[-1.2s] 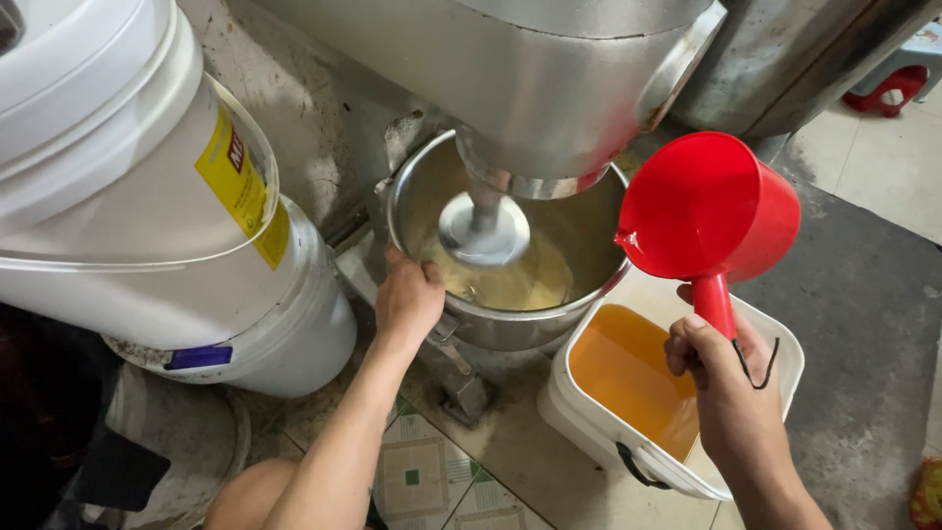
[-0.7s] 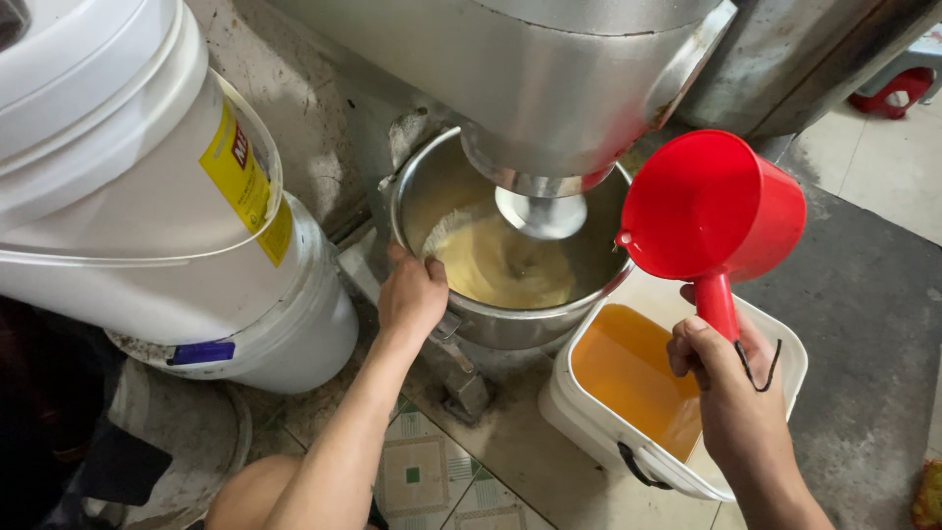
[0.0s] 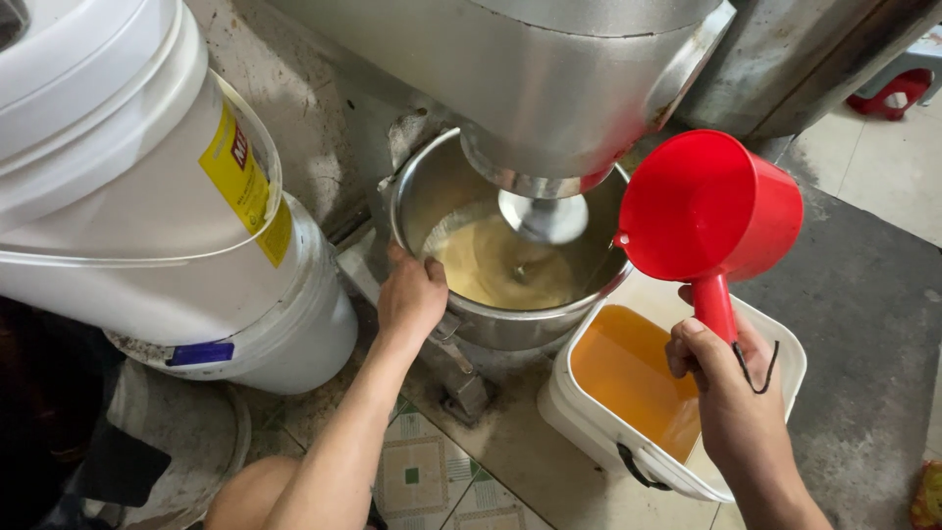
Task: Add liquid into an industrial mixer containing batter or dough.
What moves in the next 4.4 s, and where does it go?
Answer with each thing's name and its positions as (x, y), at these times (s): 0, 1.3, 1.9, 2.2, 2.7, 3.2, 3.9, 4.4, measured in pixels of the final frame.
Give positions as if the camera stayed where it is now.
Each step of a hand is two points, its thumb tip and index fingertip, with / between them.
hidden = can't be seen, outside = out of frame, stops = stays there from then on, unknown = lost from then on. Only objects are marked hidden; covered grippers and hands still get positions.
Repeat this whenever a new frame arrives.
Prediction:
red plastic ladle: (709, 215) (764, 250) (826, 282) (820, 283) (836, 280) (827, 274) (833, 258) (791, 227)
right hand: (690, 327)/(676, 298) (777, 331)/(728, 313) (849, 339)/(791, 330) (844, 336)/(788, 332) (857, 340)/(802, 333) (850, 344)/(796, 331) (835, 341)/(788, 323) (787, 326)/(753, 303)

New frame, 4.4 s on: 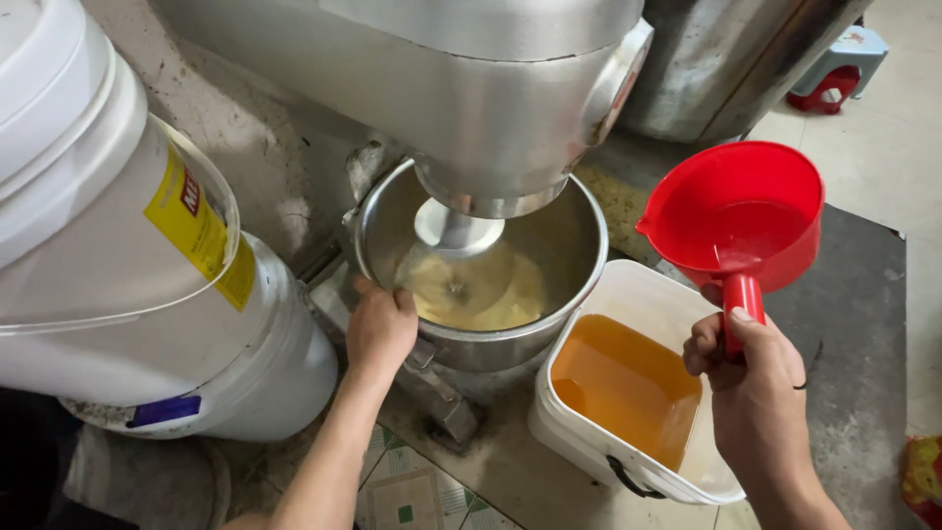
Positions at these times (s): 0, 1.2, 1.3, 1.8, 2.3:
red plastic ladle: (733, 224) (657, 218) stops
right hand: (741, 320)/(709, 300) (658, 327)/(639, 301) (655, 328)/(637, 302) stops

